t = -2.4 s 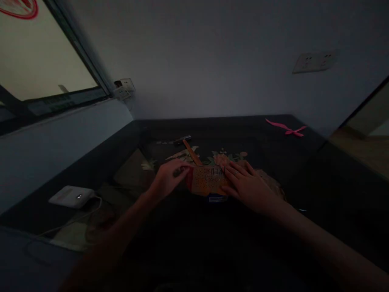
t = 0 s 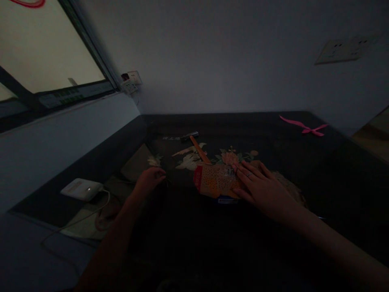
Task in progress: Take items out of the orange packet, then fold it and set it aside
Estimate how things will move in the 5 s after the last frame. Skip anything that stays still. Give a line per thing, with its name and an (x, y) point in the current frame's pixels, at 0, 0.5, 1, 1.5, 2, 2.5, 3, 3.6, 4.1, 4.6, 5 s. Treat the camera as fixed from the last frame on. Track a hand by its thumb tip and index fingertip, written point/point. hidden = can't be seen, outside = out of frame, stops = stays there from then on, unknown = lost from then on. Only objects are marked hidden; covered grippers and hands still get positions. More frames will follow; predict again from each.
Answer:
small metal nail: hidden (228, 171) (228, 170) (232, 169) (232, 169) (173, 158) (160, 178) (160, 180) hidden hidden hidden
left hand: (165, 177)/(165, 174) (166, 173)/(168, 173) (229, 174)/(229, 169) (232, 171)/(232, 171) (232, 169)/(231, 170) (173, 159)/(172, 159) (156, 180)/(159, 179) (154, 183)/(159, 183) (147, 191)/(148, 188) (152, 185)/(154, 185) (155, 182)/(157, 182)

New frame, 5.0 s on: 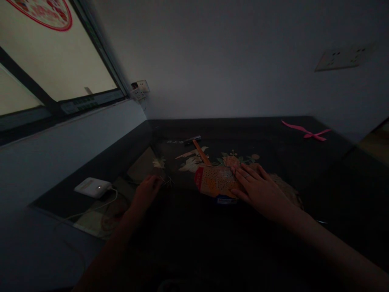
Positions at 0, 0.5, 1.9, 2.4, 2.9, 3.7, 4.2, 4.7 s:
orange packet: (223, 182) (227, 184) (224, 182) (224, 182) (223, 182) (229, 183) (239, 181) (238, 182)
small metal nail: (232, 173) (229, 170) (165, 183) (166, 183) (167, 181) hidden hidden hidden
left hand: (159, 182)/(161, 182) (223, 173)/(225, 169) (164, 184)/(161, 183) (164, 186)/(164, 184) (161, 185)/(164, 182) (233, 202)/(233, 164) (233, 199)/(232, 165) (234, 199)/(232, 167)
right hand: (231, 188)/(231, 171) (231, 189)/(231, 171) (232, 189)/(231, 170) (232, 188)/(231, 170) (231, 188)/(230, 171) (231, 187)/(229, 168) (249, 203)/(239, 165) (248, 202)/(239, 166)

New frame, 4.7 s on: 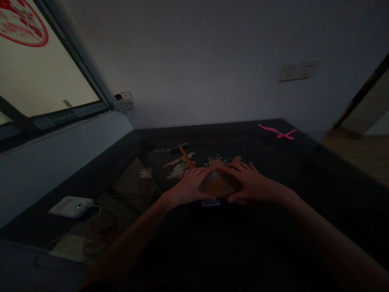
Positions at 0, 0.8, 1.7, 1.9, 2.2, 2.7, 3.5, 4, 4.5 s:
orange packet: (219, 184) (218, 184) (164, 154) (163, 154) (163, 153) (159, 154) stops
blue pack with white label: (213, 202) (212, 202) (158, 169) (157, 169) (156, 167) stops
left hand: (216, 201)/(214, 171) (214, 203)/(212, 171) (156, 167)/(155, 150) (154, 167)/(154, 153) (154, 166)/(154, 152) (185, 162)/(185, 168) (219, 214)/(209, 228) (222, 223)/(211, 234) (222, 222)/(213, 235)
right hand: (228, 202)/(219, 169) (230, 204)/(220, 168) (206, 210)/(203, 207) (206, 210)/(201, 206) (206, 210)/(201, 207) (206, 210)/(201, 205) (210, 205)/(211, 210) (206, 202)/(215, 217) (206, 202)/(213, 217)

